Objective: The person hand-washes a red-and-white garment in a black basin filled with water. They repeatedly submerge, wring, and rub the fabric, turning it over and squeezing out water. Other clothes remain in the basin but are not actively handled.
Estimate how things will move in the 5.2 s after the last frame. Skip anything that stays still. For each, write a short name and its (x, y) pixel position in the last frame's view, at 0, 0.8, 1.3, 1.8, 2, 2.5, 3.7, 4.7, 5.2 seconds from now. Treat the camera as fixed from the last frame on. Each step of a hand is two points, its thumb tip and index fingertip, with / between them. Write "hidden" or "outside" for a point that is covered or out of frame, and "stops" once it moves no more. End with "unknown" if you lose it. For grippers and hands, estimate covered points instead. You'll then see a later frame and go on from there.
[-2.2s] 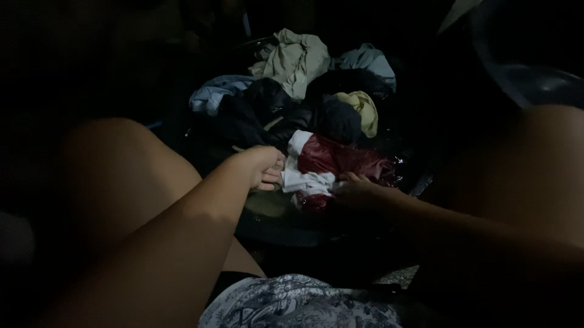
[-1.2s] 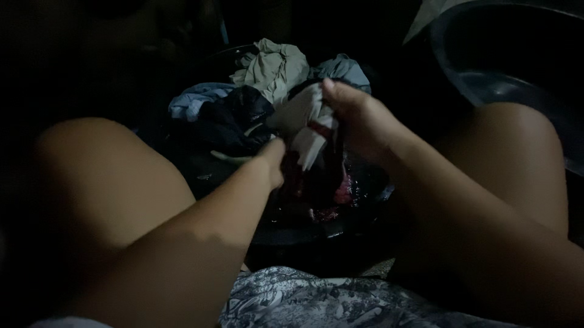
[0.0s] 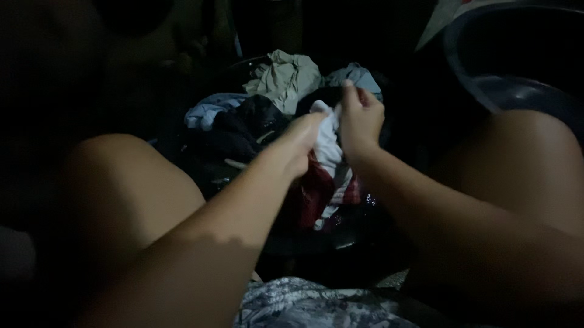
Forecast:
red-and-white garment: (326, 164) (313, 169) (311, 201) (304, 201) (301, 192) (321, 158) (315, 185) (313, 148) (319, 165)
left hand: (325, 112)/(338, 122) (275, 109)/(275, 124) (282, 232)/(274, 223) (281, 227)/(281, 219) (295, 149)/(295, 152) (295, 91)/(311, 92) (299, 151)/(292, 148) (250, 54)/(265, 62) (298, 74)/(330, 87)
right hand: (345, 84)/(339, 99) (369, 129)/(370, 130) (334, 239)/(328, 230) (319, 213)/(327, 194) (320, 221)/(325, 197) (316, 66)/(309, 56) (346, 119)/(349, 106) (343, 129)/(335, 117) (296, 67)/(314, 76)

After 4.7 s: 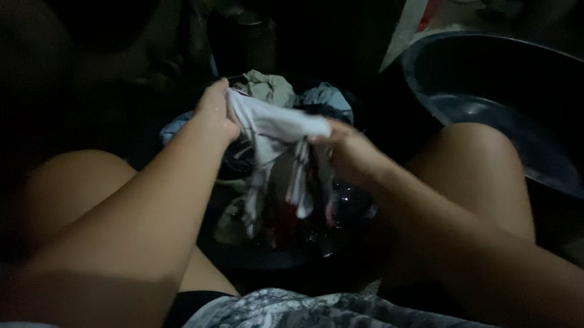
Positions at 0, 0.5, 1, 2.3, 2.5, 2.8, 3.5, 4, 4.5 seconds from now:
red-and-white garment: (287, 159) (294, 175) (292, 184) (294, 184) (286, 180) (291, 136) (294, 191) (307, 175) (311, 179)
left hand: (225, 73)/(240, 80) (271, 91)/(301, 103) (277, 116)/(297, 118) (257, 123)/(260, 122) (251, 117)/(253, 114) (200, 91)/(206, 91) (292, 122)/(313, 124) (273, 94)/(277, 100) (284, 133)/(274, 103)
right hand: (313, 140)/(306, 129) (267, 83)/(285, 91) (273, 87)/(280, 104) (312, 225)/(320, 206) (308, 205)/(303, 201) (338, 83)/(323, 74) (279, 111)/(282, 119) (328, 139)/(342, 137) (304, 222)/(314, 216)

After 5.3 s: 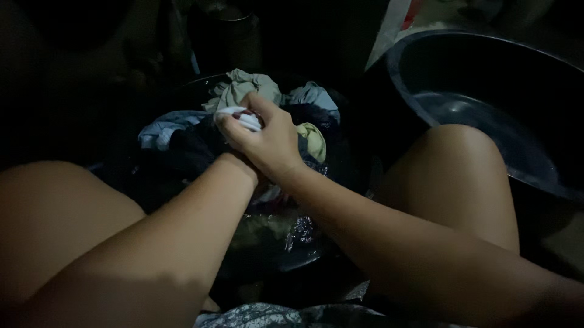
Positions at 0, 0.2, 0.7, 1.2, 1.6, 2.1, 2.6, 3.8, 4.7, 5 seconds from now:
red-and-white garment: (260, 155) (281, 175) (289, 182) (271, 188) (272, 218) (267, 198) (266, 162) (275, 171) (269, 215) (261, 208)
left hand: (265, 110)/(284, 116) (268, 131)/(286, 142) (283, 125)/(299, 129) (246, 190)/(246, 178) (258, 253)/(246, 247) (269, 139)/(270, 149) (252, 107)/(272, 113) (253, 99)/(261, 104) (252, 198)/(256, 199) (253, 180)/(257, 183)
right hand: (225, 118)/(235, 111) (264, 103)/(269, 109) (289, 87)/(279, 113) (293, 202)/(292, 182) (306, 238)/(291, 240) (288, 212)/(295, 194) (244, 90)/(251, 83) (294, 117)/(293, 110) (288, 239)/(282, 233) (293, 231)/(297, 219)

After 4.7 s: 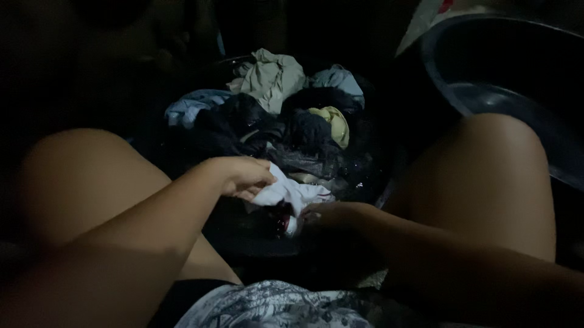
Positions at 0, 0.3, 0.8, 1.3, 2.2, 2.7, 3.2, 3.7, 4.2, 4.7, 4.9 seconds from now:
red-and-white garment: (290, 199) (282, 192) (276, 168) (299, 176) (306, 178) (291, 208) (284, 189) (311, 126) (308, 162) (310, 153) (294, 161)
left hand: (275, 181)/(279, 183) (278, 163)/(281, 167) (224, 107)/(238, 113) (289, 110)/(302, 112) (292, 132)/(295, 143) (280, 223)/(267, 220) (278, 138)/(281, 147) (287, 84)/(304, 92) (288, 112)/(306, 119) (314, 113)/(325, 127) (273, 100)/(283, 113)
right hand: (306, 223)/(301, 218) (312, 216)/(317, 205) (328, 147)/(318, 147) (268, 95)/(287, 89) (336, 122)/(333, 130) (322, 226)/(307, 216) (295, 196)/(297, 195) (338, 25)/(303, 46) (302, 68)/(301, 92) (336, 57)/(326, 78) (305, 114)/(312, 100)

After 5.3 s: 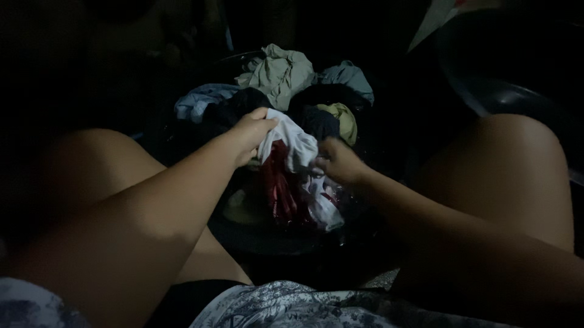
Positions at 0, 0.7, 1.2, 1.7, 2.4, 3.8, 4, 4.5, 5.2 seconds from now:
red-and-white garment: (296, 169) (279, 179) (294, 185) (307, 180) (311, 178) (310, 179) (295, 186) (284, 169) (294, 181)
left hand: (276, 119)/(282, 117) (259, 130)/(264, 117) (267, 132)/(274, 118) (273, 121)/(281, 107) (311, 131)/(332, 139) (287, 119)/(294, 123) (261, 136)/(263, 134) (221, 89)/(225, 87) (281, 126)/(278, 116)
right hand: (313, 164)/(318, 153) (315, 197)/(311, 201) (336, 176)/(353, 170) (348, 184)/(341, 177) (271, 107)/(287, 117) (340, 136)/(348, 129) (328, 197)/(325, 185) (359, 200)/(359, 198) (346, 151)/(328, 159)

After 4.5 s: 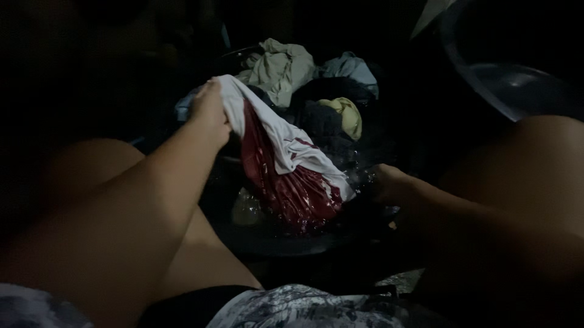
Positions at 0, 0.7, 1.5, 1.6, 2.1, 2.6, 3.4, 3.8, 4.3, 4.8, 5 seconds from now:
red-and-white garment: (287, 164) (298, 176) (299, 183) (299, 181) (297, 178) (293, 169) (302, 164) (308, 167) (312, 177) (309, 171) (317, 160)
left hand: (219, 85)/(223, 83) (283, 121)/(279, 110) (266, 136)/(273, 128) (266, 133)/(269, 128) (277, 122)/(273, 108) (278, 136)/(273, 110) (283, 144)/(294, 120) (303, 155)/(312, 132) (304, 171)/(312, 147) (318, 133)/(321, 119) (320, 105)/(323, 99)
right hand: (366, 193)/(366, 191) (350, 143)/(332, 152) (337, 116)/(317, 124) (333, 117)/(315, 126) (298, 171)/(292, 148) (314, 186)/(304, 160) (329, 182)/(318, 156) (323, 175)/(341, 155) (326, 189)/(336, 165) (325, 158)/(343, 154) (334, 136)/(332, 144)

